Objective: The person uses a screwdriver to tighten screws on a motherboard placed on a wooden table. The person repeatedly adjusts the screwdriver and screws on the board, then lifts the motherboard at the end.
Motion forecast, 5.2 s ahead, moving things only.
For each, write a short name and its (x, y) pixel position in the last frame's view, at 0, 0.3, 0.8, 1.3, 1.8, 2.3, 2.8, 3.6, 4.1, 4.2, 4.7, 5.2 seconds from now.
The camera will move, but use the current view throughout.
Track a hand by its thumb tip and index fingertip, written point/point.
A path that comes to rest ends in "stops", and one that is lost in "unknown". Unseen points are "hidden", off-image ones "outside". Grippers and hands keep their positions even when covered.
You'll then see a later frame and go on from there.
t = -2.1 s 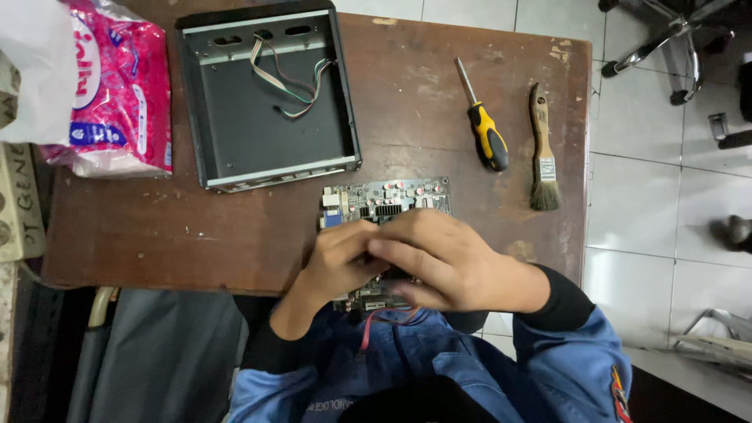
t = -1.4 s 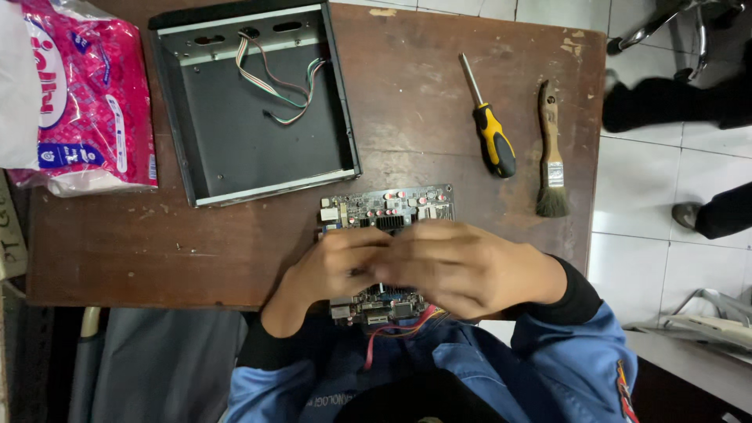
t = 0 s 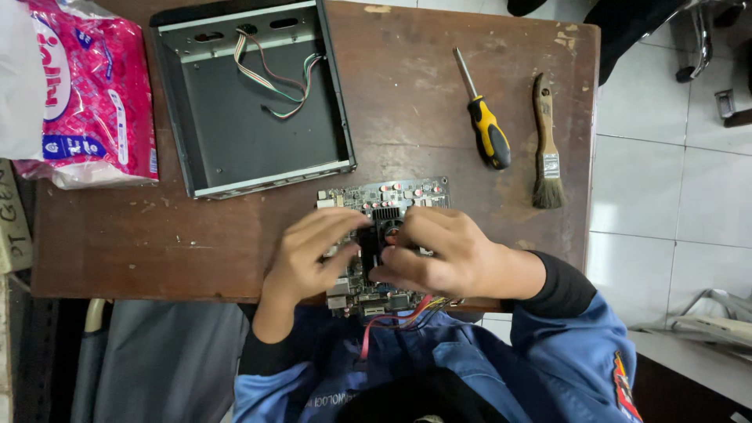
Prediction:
black and silver precision screwdriver: hidden (483, 229) (518, 221) (484, 200) (425, 193) (397, 222) (390, 233) (402, 227) (479, 205) (476, 210) stops
left hand: (357, 243)/(367, 219) (362, 248)/(364, 242) (385, 269)/(385, 252) (380, 260)/(374, 258) (368, 237)/(378, 226) (367, 236)/(378, 226) (386, 234)/(391, 224) (361, 224)/(371, 222) (362, 227)/(375, 228) stops
right hand: (378, 268)/(378, 256) (476, 236)/(513, 201) (531, 219)/(589, 203) (490, 191)/(521, 166) (418, 180)/(430, 166) (397, 237)/(397, 221) (375, 265)/(375, 247) (375, 248)/(413, 219) (467, 209)/(511, 181) (467, 211)/(503, 182) (481, 217)/(515, 186) (477, 218)/(506, 186)

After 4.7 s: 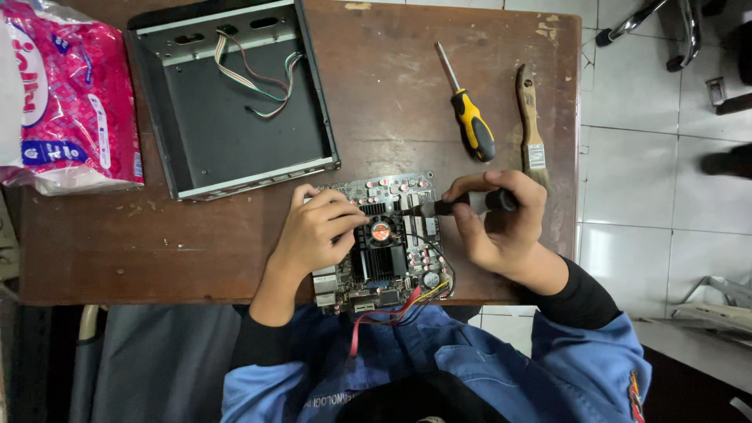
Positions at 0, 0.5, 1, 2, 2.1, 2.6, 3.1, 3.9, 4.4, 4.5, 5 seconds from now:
black and silver precision screwdriver: (461, 206) (455, 206) (454, 207) (413, 222) (412, 234) (414, 224) (424, 218) (422, 227) (415, 217) stops
left hand: (349, 223)/(363, 224) (350, 223)/(364, 224) (349, 223)/(364, 223) (351, 226)/(364, 223) (351, 226)/(364, 223) (350, 225)/(364, 223) (347, 222)/(358, 219) (327, 203)/(341, 202) (319, 196)/(334, 195) (317, 193)/(330, 191) (316, 192)/(329, 190)
right hand: (459, 207)/(491, 175) (456, 209)/(483, 175) (451, 210)/(481, 176) (402, 232)/(420, 215) (397, 245)/(411, 223) (405, 225)/(427, 217) (428, 226)/(425, 198) (442, 238)/(413, 207) (416, 221)/(419, 199) (423, 239)/(412, 205) (426, 228)/(430, 208)

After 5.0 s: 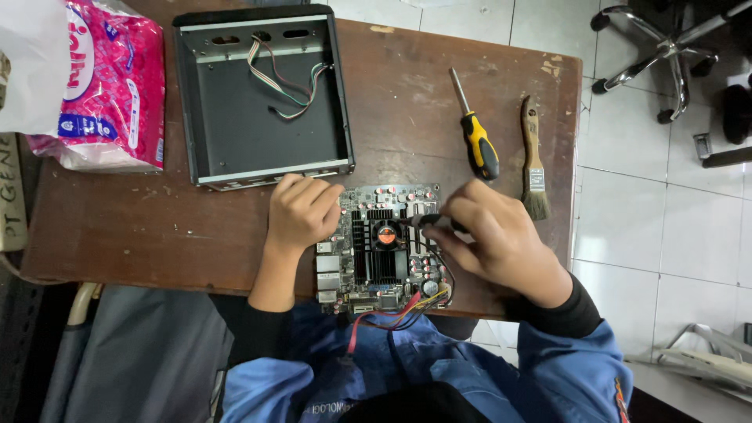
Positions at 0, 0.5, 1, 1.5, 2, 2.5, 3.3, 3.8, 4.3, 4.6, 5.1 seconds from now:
black and silver precision screwdriver: (428, 221) (432, 226) (429, 219) (422, 220) (432, 209) (429, 210) (430, 206) (428, 188) hidden hidden hidden
left hand: (328, 194)/(340, 193) (327, 197)/(335, 196) (323, 199)/(333, 197) (325, 197)/(334, 196) (325, 201)/(334, 201) (323, 200)/(334, 200) (328, 204)/(345, 207) (433, 235)/(418, 199) (409, 237)/(416, 213) (399, 217)/(408, 200) (406, 222)/(415, 216)
right hand: (434, 229)/(439, 210) (435, 236)/(433, 212) (447, 227)/(431, 198) (445, 233)/(423, 210) (439, 217)/(436, 183) (433, 216)/(432, 195) (435, 218)/(422, 185) (435, 227)/(422, 188) (438, 238)/(402, 218) (427, 229)/(407, 196) (418, 232)/(420, 194)

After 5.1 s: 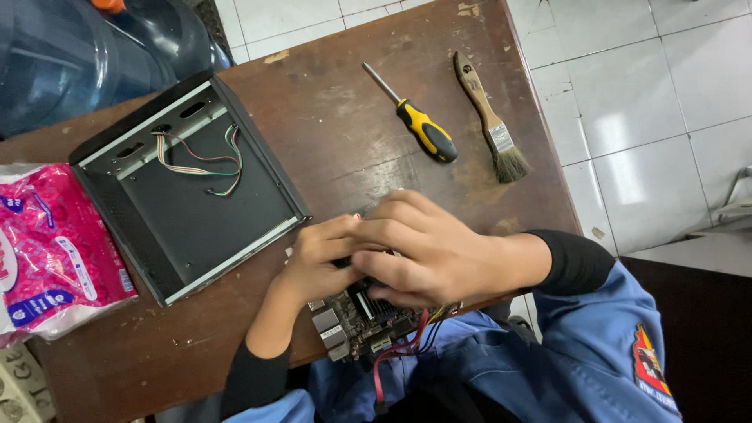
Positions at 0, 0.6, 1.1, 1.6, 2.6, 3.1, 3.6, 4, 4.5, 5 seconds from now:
black and silver precision screwdriver: hidden hidden hidden (469, 190) (385, 176) stops
left hand: (374, 258)/(382, 247) (371, 261)/(369, 255) (375, 264)/(381, 250) (355, 235)/(362, 233) (390, 273)/(384, 249) (354, 316)/(396, 312) (397, 398)/(385, 381) (391, 379)/(389, 385) (253, 333)/(260, 323) (270, 240)/(261, 234)
right hand: (373, 295)/(356, 259) (371, 300)/(369, 268) (370, 283)/(368, 268) (486, 198)/(549, 170) (415, 211)/(411, 204) (408, 226)/(402, 217) (413, 229)/(402, 221) (415, 226)/(403, 217) (410, 226)/(399, 210) (387, 312)/(357, 276)

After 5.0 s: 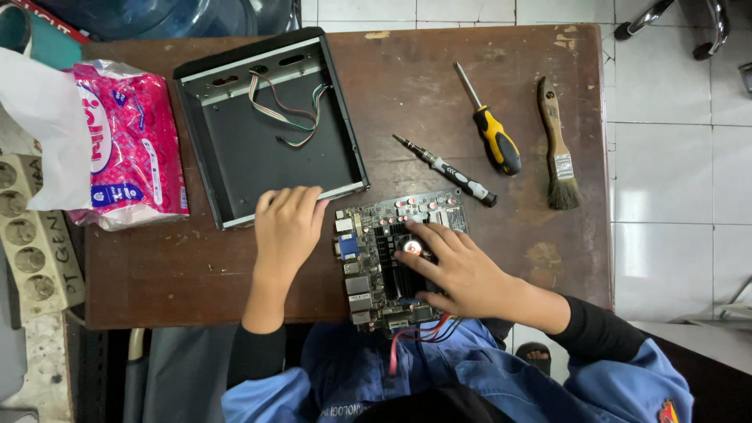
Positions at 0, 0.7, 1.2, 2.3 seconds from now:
black and silver precision screwdriver: (445, 170) (445, 170) (445, 170) (430, 150)
motherboard with fan and cables: (403, 260) (413, 265) (491, 212) (542, 103)
open black computer case: (271, 129) (275, 130) (276, 131) (317, 194)
left hand: (326, 200)/(319, 192) (331, 201)/(324, 194) (333, 204)/(324, 197) (511, 186)/(516, 161)
right hand: (417, 296)/(400, 255) (419, 294)/(414, 262) (500, 255)/(510, 209) (551, 122)/(576, 81)

